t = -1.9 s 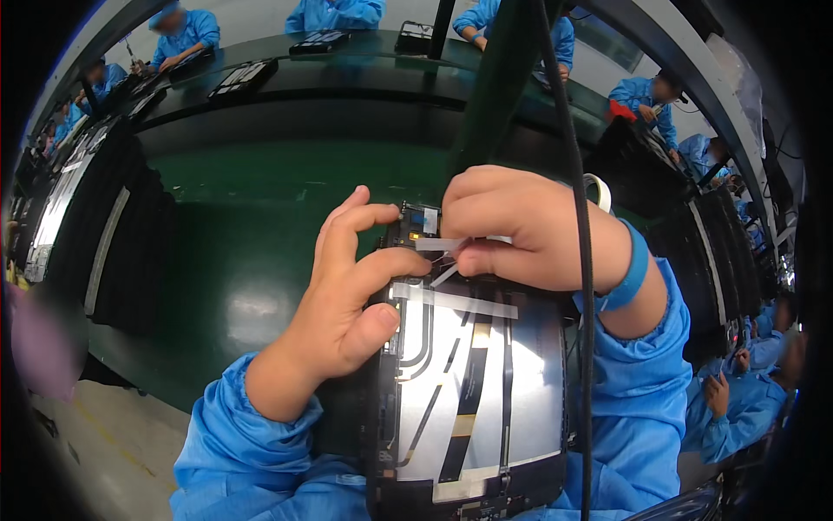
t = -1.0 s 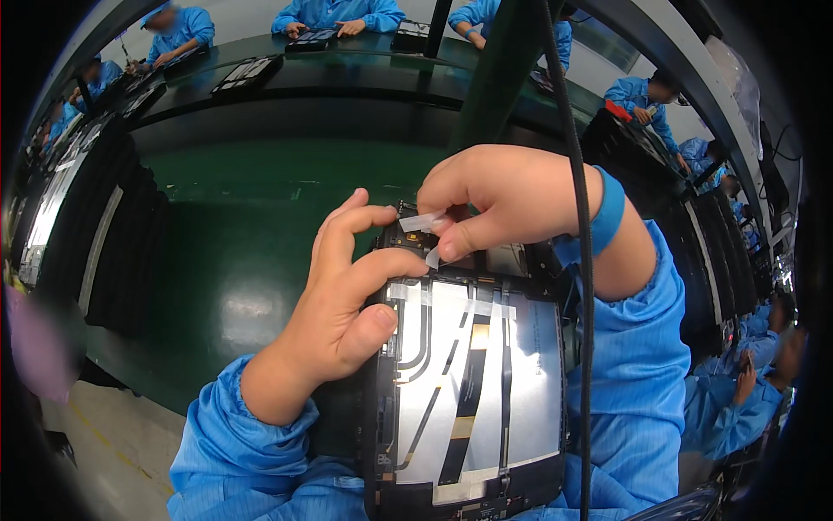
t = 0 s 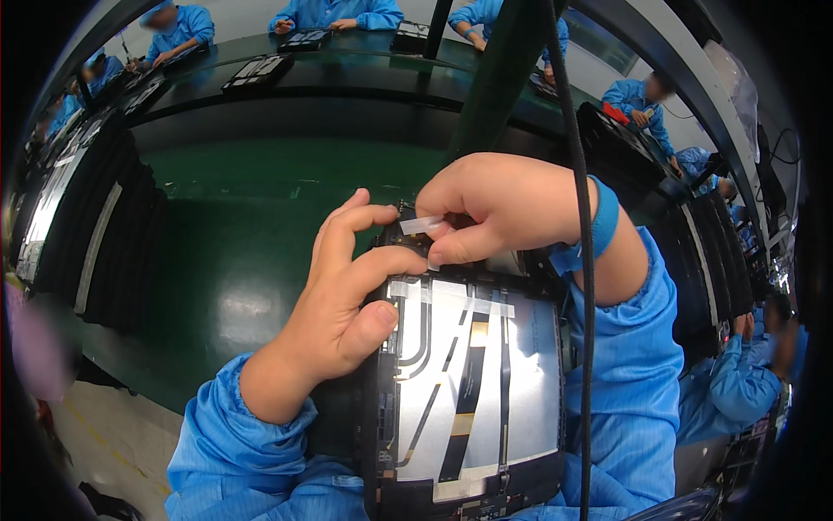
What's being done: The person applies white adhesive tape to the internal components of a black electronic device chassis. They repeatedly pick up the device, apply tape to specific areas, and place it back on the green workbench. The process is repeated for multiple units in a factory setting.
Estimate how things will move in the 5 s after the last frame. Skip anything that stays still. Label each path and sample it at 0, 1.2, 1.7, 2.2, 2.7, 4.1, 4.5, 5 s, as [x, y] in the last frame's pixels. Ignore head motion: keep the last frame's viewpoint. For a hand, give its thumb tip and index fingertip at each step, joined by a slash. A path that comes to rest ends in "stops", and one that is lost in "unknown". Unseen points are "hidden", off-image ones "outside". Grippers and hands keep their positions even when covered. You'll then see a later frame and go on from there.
white tape strip: [433, 264] [373, 266] [349, 267] [339, 261] [332, 273] [378, 314] [378, 314] hidden
white tape strip: [419, 225] [381, 199] [379, 196] [372, 197] [364, 210] [394, 455] [486, 357] [571, 231]
left hand: [401, 319]/[415, 265] [320, 338]/[355, 288] [317, 346]/[359, 293] [311, 346]/[348, 289] [310, 349]/[349, 290] [383, 491]/[354, 477] [439, 436]/[475, 390] [454, 332]/[486, 283]
right hand: [434, 263]/[456, 239] [382, 240]/[394, 237] [378, 234]/[393, 241] [365, 226]/[384, 235] [355, 239]/[370, 248] [395, 476]/[400, 449] [543, 435]/[548, 423] [577, 259]/[571, 253]

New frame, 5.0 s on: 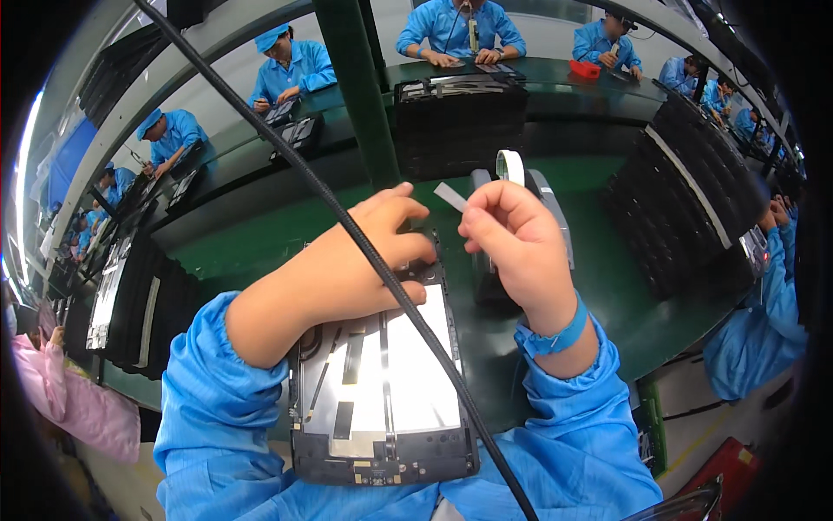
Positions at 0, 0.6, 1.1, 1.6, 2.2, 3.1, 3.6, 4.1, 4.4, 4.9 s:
black tablet chassis with silver panel: [375, 349] [375, 349] [375, 349] [375, 349] [375, 349] [312, 366] [243, 327] [260, 335] stops
white tape strip: hidden hidden hidden hidden hidden [220, 282] [212, 285] [237, 293] stops
white tape strip: [450, 197] [417, 216] [420, 216] [424, 266] [401, 258] [344, 240] [260, 267] [277, 287] stops
white tape strip: hidden hidden hidden hidden hidden [518, 297] [518, 297] [512, 291] [358, 441] [336, 404]
white tape strip: hidden hidden hidden hidden hidden [526, 297] [526, 297] [520, 289] [363, 436] [358, 390]
left hand: [412, 297]/[427, 257] [399, 320]/[421, 270] [397, 317]/[411, 267] [391, 286]/[403, 265] [412, 271]/[402, 269] [220, 384]/[250, 301] [208, 335]/[216, 303] [250, 338]/[242, 312] [361, 441]/[353, 408] [354, 401]/[345, 387]
right hand: [462, 214]/[462, 212] [424, 262]/[424, 227] [418, 257]/[423, 225] [430, 259]/[438, 258] [415, 270]/[444, 264] [372, 472]/[417, 306] [548, 294]/[548, 292] [517, 293]/[508, 302] [398, 429]/[395, 423] [380, 402]/[387, 388]

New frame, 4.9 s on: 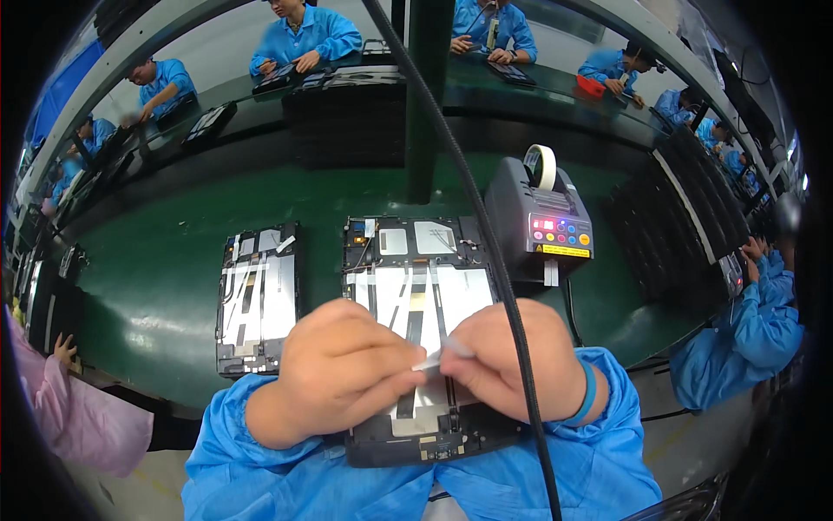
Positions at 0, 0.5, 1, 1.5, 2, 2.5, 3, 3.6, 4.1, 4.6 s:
white tape strip: [427, 365] [312, 215] [334, 215] [362, 232] [366, 251] [367, 246] [368, 242] [373, 244] [369, 237] [369, 237]
white tape strip: [457, 346] [327, 211] [344, 195] [359, 200] [347, 236] [345, 239] [358, 198] [372, 181] [374, 190] [373, 193]
left hand: [412, 368]/[409, 350] [354, 294]/[344, 272] [358, 301]/[348, 272] [364, 298]/[368, 262] [362, 297]/[367, 263] [362, 297]/[366, 263] [358, 293]/[371, 263] stops
right hand: [447, 366]/[457, 351] [378, 262]/[346, 216] [377, 245]/[365, 216] [390, 230]/[388, 219] [387, 252]/[393, 238] [384, 257]/[385, 240] [384, 241]/[388, 227] [382, 229]/[399, 208] [386, 241]/[403, 222] [373, 246]/[399, 220]

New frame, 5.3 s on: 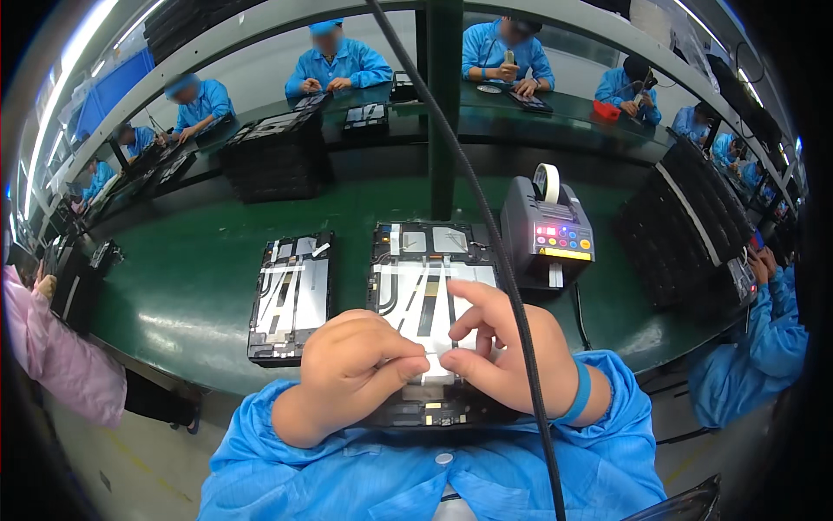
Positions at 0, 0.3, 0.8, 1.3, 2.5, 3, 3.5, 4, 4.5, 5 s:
black tablet chassis with silver panel: [435, 314] [435, 314] [435, 314] [435, 314] [435, 314] [415, 303] [293, 289] stops
white tape strip: [394, 240] hidden hidden hidden hidden [364, 199] [267, 237] [275, 239] stops
white tape strip: [433, 361] [444, 332] [458, 292] [468, 262] hidden [473, 192] [321, 239] stops
white tape strip: [552, 275] hidden hidden hidden hidden hidden hidden [556, 276] [479, 362] [421, 294]
white tape strip: [558, 275] hidden hidden hidden hidden hidden hidden [563, 276] [495, 356] [438, 287]
left hand: [429, 367]/[422, 356] [467, 287]/[472, 247] [464, 268]/[474, 248] [458, 269]/[467, 251] [471, 235]/[448, 195] [361, 286]/[332, 232] [258, 279]/[250, 250] [270, 289]/[259, 244] [444, 394]/[448, 355] [429, 350]/[428, 332]
right hand: [449, 354]/[451, 340] [526, 278]/[524, 278] [503, 257]/[490, 237] [488, 245]/[494, 244] [523, 252]/[516, 242] [503, 335]/[484, 261] [493, 377]/[485, 339] [572, 276]/[557, 286] [501, 365]/[497, 363] [454, 344]/[452, 330]

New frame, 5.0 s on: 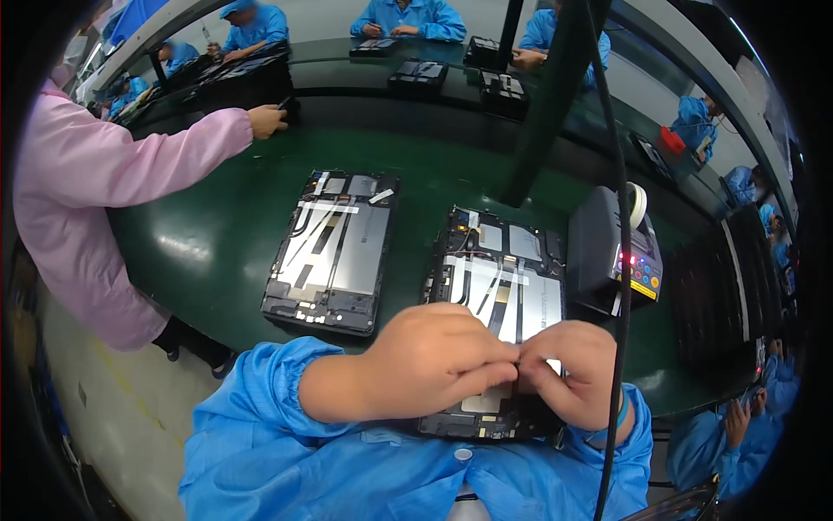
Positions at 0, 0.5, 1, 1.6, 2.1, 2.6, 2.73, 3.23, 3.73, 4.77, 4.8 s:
white tape strip: [507, 298] [462, 214] [465, 208] [472, 253] [470, 248] [473, 229] [472, 235] [475, 229] [475, 229] hidden hidden
white tape strip: [524, 295] [482, 220] [472, 195] [458, 240] [461, 228] [475, 186] [484, 201] [498, 190] [502, 349] [530, 231] [528, 233]
left hand: [506, 367]/[512, 348] [448, 272]/[451, 247] [444, 277]/[450, 249] [444, 275]/[459, 250] [441, 275]/[455, 250] [439, 271]/[462, 252] [440, 269]/[463, 251] [444, 268]/[464, 250] [506, 356]/[505, 348] [520, 276]/[535, 259] [519, 276]/[535, 259]
right hand: [529, 363]/[533, 348] [484, 255]/[484, 222] [476, 240]/[479, 219] [473, 246]/[481, 239] [471, 246]/[484, 232] [477, 240]/[482, 224] [479, 233]/[481, 224] [481, 224]/[502, 226] [529, 355]/[547, 297] [560, 280]/[559, 249] [560, 283]/[559, 252]

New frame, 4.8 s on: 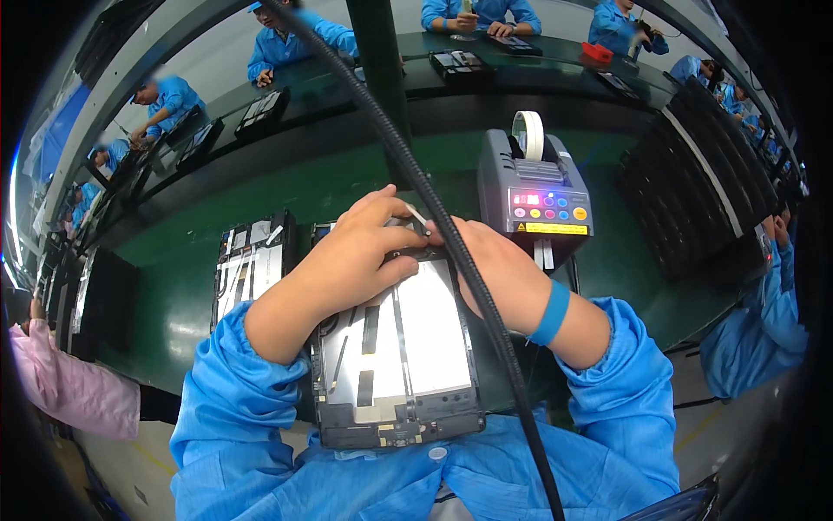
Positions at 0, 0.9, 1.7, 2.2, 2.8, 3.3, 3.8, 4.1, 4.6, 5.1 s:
black tablet chassis with silver panel: [393, 326] [393, 326] [393, 326] [357, 321] [251, 284] [250, 287] [245, 286] [232, 259] [220, 256] [220, 256]
white tape strip: hidden hidden hidden [291, 235] [215, 230] [215, 240] [205, 248] [201, 222] [194, 218] [194, 218]
white tape strip: [418, 215] [425, 245] [434, 233] [413, 216] [272, 219] [269, 225] [263, 230] [248, 206] [234, 207] [234, 207]
white tape strip: [538, 255] [538, 255] [538, 255] [538, 255] [538, 255] [538, 255] [522, 272] [512, 283] [372, 401] [382, 280]
white tape strip: [548, 255] [548, 255] [548, 255] [548, 255] [548, 255] [548, 255] [533, 268] [523, 277] [396, 380] [356, 239]
left hand: [407, 268]/[420, 243] [414, 242]/[419, 237] [370, 246]/[399, 228] [286, 328]/[277, 263] [212, 290]/[207, 249] [197, 299]/[187, 260] [266, 372]/[262, 315] [251, 329]/[245, 276] [373, 417]/[363, 404] [323, 292]/[318, 269]
right hand: [454, 258]/[438, 227] [436, 232]/[443, 234] [442, 223]/[453, 201] [422, 362]/[445, 261] [417, 433]/[406, 354] [580, 275]/[582, 256] [554, 246]/[539, 257] [519, 292]/[509, 305] [402, 406]/[390, 383] [366, 290]/[370, 268]

